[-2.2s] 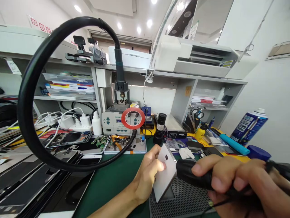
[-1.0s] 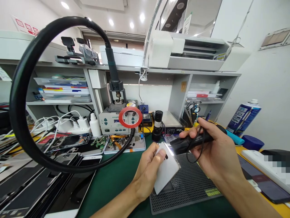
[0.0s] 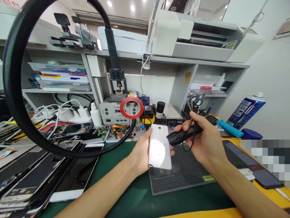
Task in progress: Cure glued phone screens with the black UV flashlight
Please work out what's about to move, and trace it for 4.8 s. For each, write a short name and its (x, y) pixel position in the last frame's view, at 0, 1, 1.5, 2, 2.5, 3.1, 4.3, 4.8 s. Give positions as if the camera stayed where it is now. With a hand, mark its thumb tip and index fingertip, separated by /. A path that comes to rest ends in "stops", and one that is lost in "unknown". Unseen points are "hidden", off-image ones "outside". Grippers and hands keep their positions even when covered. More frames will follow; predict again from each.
white smartphone: (160, 147) (154, 146) (156, 145) (156, 147) (157, 148) hidden (150, 145) (155, 144)
black flashlight with wrist strap: (190, 130) (181, 143) (182, 147) (185, 136) (181, 130) (191, 142) (209, 124) (191, 119)
left hand: (155, 127)/(169, 132) (151, 125)/(159, 133) (153, 125)/(155, 135) (156, 127)/(158, 134) (158, 129)/(160, 136) unknown
right hand: (190, 112)/(192, 124) (180, 123)/(184, 139) (182, 125)/(188, 144) (186, 120)/(186, 133) (183, 120)/(177, 124) (193, 126)/(189, 139) (203, 105)/(203, 121) (188, 111)/(188, 113)

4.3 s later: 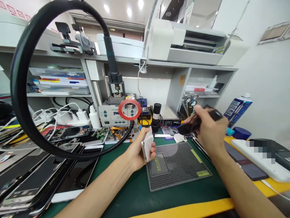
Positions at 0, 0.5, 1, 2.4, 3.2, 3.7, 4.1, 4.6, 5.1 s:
white smartphone: (148, 144) (152, 144) (153, 144) (133, 124) (133, 122) (149, 139) (159, 148) (160, 150) (152, 140)
black flashlight with wrist strap: (198, 122) (187, 119) (184, 123) (173, 131) (146, 126) (149, 124) (152, 123) stops
small white wiping cloth: (179, 138) (179, 138) (179, 138) (179, 138) (179, 137) (179, 137) (182, 132) (163, 134) (150, 145)
left hand: (150, 128)/(155, 140) (159, 135)/(159, 137) (159, 138)/(161, 139) (135, 119)/(139, 115) (126, 112)/(138, 111) (147, 119)/(165, 126) (157, 130)/(172, 139) (156, 132)/(171, 138) (146, 125)/(160, 128)
right hand: (195, 106)/(195, 120) (183, 112)/(183, 113) (177, 114)/(179, 118) (166, 119)/(167, 125) (148, 124)/(151, 125) (177, 134)/(179, 131) (178, 132)/(181, 132) (164, 135)/(166, 126) (147, 148)/(151, 143)

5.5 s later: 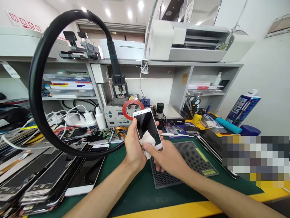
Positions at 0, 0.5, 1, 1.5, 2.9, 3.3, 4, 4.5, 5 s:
white smartphone: (148, 129) (145, 130) (144, 132) (152, 138) (164, 152) (162, 148) (154, 139) (156, 146) (158, 152)
small white wiping cloth: (148, 143) (145, 142) (152, 137) (148, 146) (166, 125) (173, 121) (163, 137) (162, 143) (164, 123)
left hand: (137, 119)/(156, 121) (136, 120)/(151, 120) (139, 117)/(152, 121) (143, 120)/(161, 124) (158, 127)/(178, 148) (155, 125)/(175, 144) (154, 122)/(161, 129) (157, 123)/(162, 136) (161, 126)/(163, 143)
right hand: (145, 144)/(150, 155) (145, 145)/(149, 140) (156, 136)/(156, 147) (150, 142)/(157, 137) (161, 125)/(167, 133) (168, 120)/(161, 125) (161, 144)/(158, 137) (162, 150)/(155, 120) (167, 126)/(158, 123)

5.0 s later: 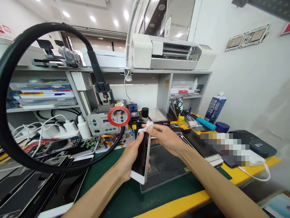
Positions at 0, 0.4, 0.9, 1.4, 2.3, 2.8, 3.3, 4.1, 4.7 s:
white smartphone: (141, 156) (136, 145) (133, 145) (140, 153) (149, 155) (148, 152) (141, 153) (143, 155) (129, 141)
small white wiping cloth: (146, 127) (138, 162) (137, 167) (149, 142) (152, 140) (159, 122) (136, 152) (144, 138) (160, 121)
left hand: (143, 130)/(146, 147) (135, 126)/(140, 141) (132, 126)/(135, 142) (140, 130)/(141, 145) (152, 144)/(151, 147) (143, 132)/(154, 139) (141, 133)/(147, 143) (146, 138)/(149, 138) (127, 125)/(139, 127)
right hand: (147, 130)/(141, 128) (138, 178)/(129, 137) (132, 171)/(129, 135) (146, 132)/(135, 138) (145, 131)/(137, 138) (155, 122)/(154, 124) (137, 146)/(136, 157) (143, 132)/(142, 133) (158, 121)/(158, 117)

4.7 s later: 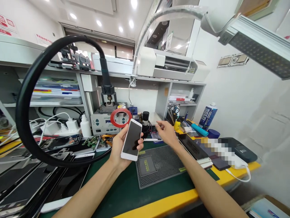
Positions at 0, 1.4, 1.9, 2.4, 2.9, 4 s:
white smartphone: (132, 140) (140, 148) (146, 153) (146, 155) (146, 156) (148, 160)
black UV flashlight with white label: (145, 123) (171, 116) (164, 120) (163, 123) (165, 126) (168, 125)
left hand: (130, 126)/(141, 128) (137, 134)/(148, 136) (142, 138)/(153, 142) (142, 138)/(155, 145) (143, 137)/(155, 144) (146, 139)/(158, 150)
right hand: (157, 124)/(157, 121) (165, 114)/(167, 117) (159, 121)/(163, 122) (156, 123)/(161, 123) (160, 124)/(162, 123) (165, 120)/(165, 122)

